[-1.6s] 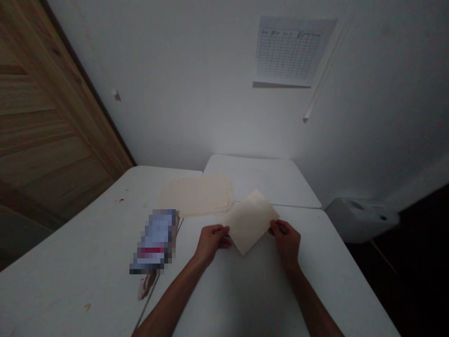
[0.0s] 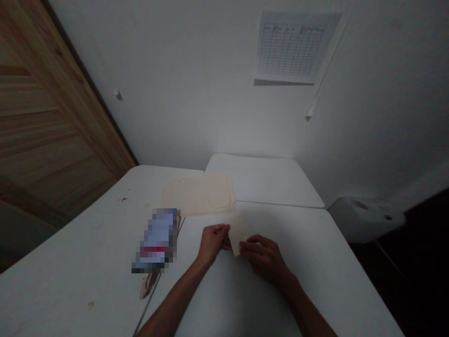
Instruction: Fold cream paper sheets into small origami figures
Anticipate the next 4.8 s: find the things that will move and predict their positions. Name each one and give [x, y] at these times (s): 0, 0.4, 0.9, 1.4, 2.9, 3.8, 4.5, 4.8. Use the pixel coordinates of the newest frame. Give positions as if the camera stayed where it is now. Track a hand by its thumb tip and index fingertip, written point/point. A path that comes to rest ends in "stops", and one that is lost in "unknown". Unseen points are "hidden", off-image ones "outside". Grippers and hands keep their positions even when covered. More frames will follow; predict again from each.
cream paper sheet: [238, 232] [250, 243] [256, 254] [255, 257] [253, 259] [252, 259] [250, 253] [246, 241]
left hand: [232, 226]/[232, 234] [241, 231]/[241, 239] [248, 240]/[249, 249] [244, 235]/[245, 239] [242, 233]/[244, 239] [241, 232]/[242, 238] [238, 229]/[239, 234] [237, 223]/[236, 227]
right hand: [248, 253]/[239, 256] [266, 226]/[267, 216] [258, 231]/[259, 221] [255, 235]/[256, 224] [253, 237]/[255, 227] [261, 228]/[258, 230] [259, 229]/[257, 231] [259, 225]/[259, 225]

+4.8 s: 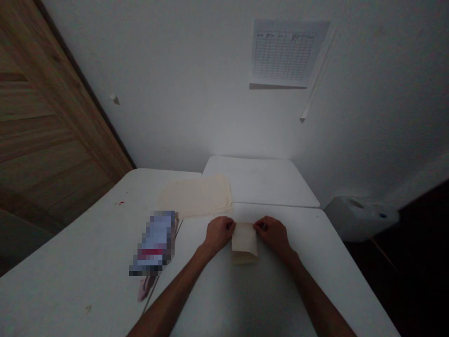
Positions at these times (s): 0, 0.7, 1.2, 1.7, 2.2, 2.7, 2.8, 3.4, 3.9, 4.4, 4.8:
left hand: [234, 224]/[234, 228] [234, 226]/[236, 228] [234, 233]/[236, 227] [234, 235]/[236, 226] [235, 242]/[237, 226] [236, 244]/[238, 228] [236, 243]/[239, 233] [246, 267]/[251, 266] [245, 266]/[247, 267] [244, 264]/[245, 266] [243, 259]/[245, 266]
right hand: [257, 225]/[256, 226] [257, 230]/[253, 227] [257, 237]/[254, 226] [259, 250]/[254, 226] [261, 260]/[254, 226] [261, 261]/[254, 228] [261, 261]/[254, 227] [262, 262]/[254, 230] [262, 264]/[254, 231] [259, 259]/[254, 246] [256, 268]/[254, 262]

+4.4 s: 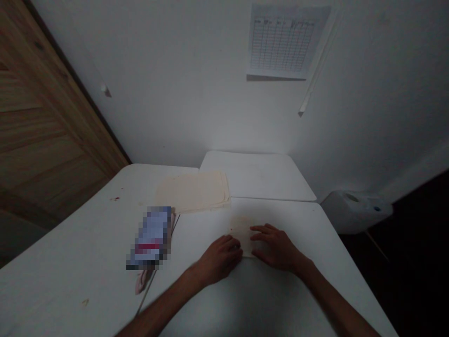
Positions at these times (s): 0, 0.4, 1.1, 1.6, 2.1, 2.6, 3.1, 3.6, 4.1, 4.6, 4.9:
cream paper sheet: [243, 236] [243, 235] [249, 258] [249, 257] [249, 259] [248, 257] [246, 253] [248, 238] [247, 243] [248, 264] [248, 270]
left hand: [239, 257]/[241, 259] [239, 252]/[240, 258] [242, 234]/[242, 239] [240, 232]/[240, 235] [242, 235]/[241, 240] [238, 233]/[240, 243] [242, 242]/[240, 238] [236, 238]/[235, 227] [237, 235]/[238, 238] [244, 239]/[243, 239] [245, 239]/[244, 243]
right hand: [255, 252]/[250, 239] [252, 261]/[249, 255] [256, 233]/[255, 237] [251, 231]/[250, 230] [249, 234]/[250, 228] [252, 233]/[252, 230] [254, 231]/[255, 230] [261, 225]/[264, 228] [260, 227]/[258, 223] [252, 236]/[251, 238] [247, 241]/[248, 237]

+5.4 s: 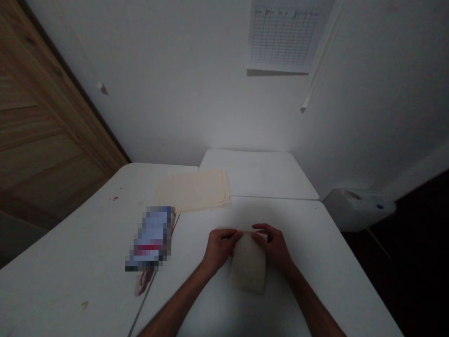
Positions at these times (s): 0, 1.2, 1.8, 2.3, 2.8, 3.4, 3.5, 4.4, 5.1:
cream paper sheet: [248, 262] [249, 262] [249, 262] [249, 263] [249, 259] [249, 263] [249, 260] [249, 258] [251, 247]
left hand: [241, 233]/[243, 240] [243, 234]/[244, 241] [243, 234]/[242, 237] [242, 234]/[242, 239] [239, 232]/[239, 236] [240, 234]/[241, 239] [240, 235]/[241, 240] [237, 230]/[239, 236] [242, 244]/[240, 253]
right hand: [253, 234]/[252, 227] [253, 235]/[253, 231] [252, 237]/[252, 231] [251, 237]/[252, 231] [257, 235]/[257, 230] [257, 236]/[258, 235] [256, 237]/[255, 235] [258, 231]/[255, 232] [262, 223]/[259, 224]

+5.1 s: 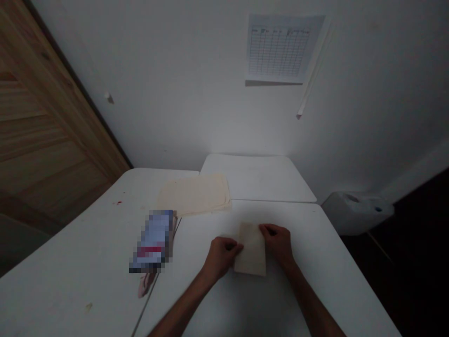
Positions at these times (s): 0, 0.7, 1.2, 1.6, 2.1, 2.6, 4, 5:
left hand: [242, 246]/[240, 256] [235, 245]/[232, 249] [237, 249]/[245, 239] [238, 250]/[245, 240] [240, 254]/[244, 241] [240, 255]/[245, 240] [239, 272]/[245, 238] [250, 249]/[254, 238]
right hand: [261, 226]/[258, 227] [256, 229]/[254, 232] [256, 228]/[254, 231] [255, 227]/[254, 229] [261, 233]/[256, 231] [259, 235]/[257, 231] [262, 278]/[258, 239] [262, 278]/[258, 227]

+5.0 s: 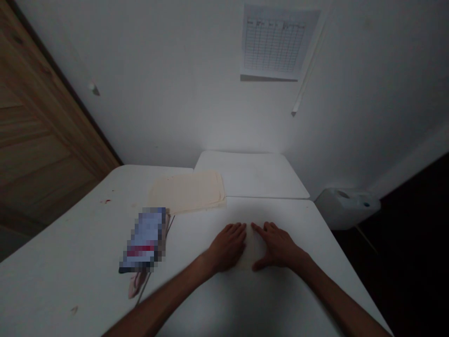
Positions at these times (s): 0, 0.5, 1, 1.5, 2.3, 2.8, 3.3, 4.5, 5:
cream paper sheet: [246, 249] [245, 248] [243, 247] [242, 245] [242, 242] [246, 233] [242, 243] [233, 245] [237, 244]
right hand: [256, 274]/[252, 224] [257, 274]/[253, 224] [257, 273]/[253, 224] [253, 245]/[251, 225] [252, 220]/[251, 223] [261, 225]/[268, 214] [257, 246]/[249, 242] [249, 263]/[238, 236] [251, 266]/[243, 237]

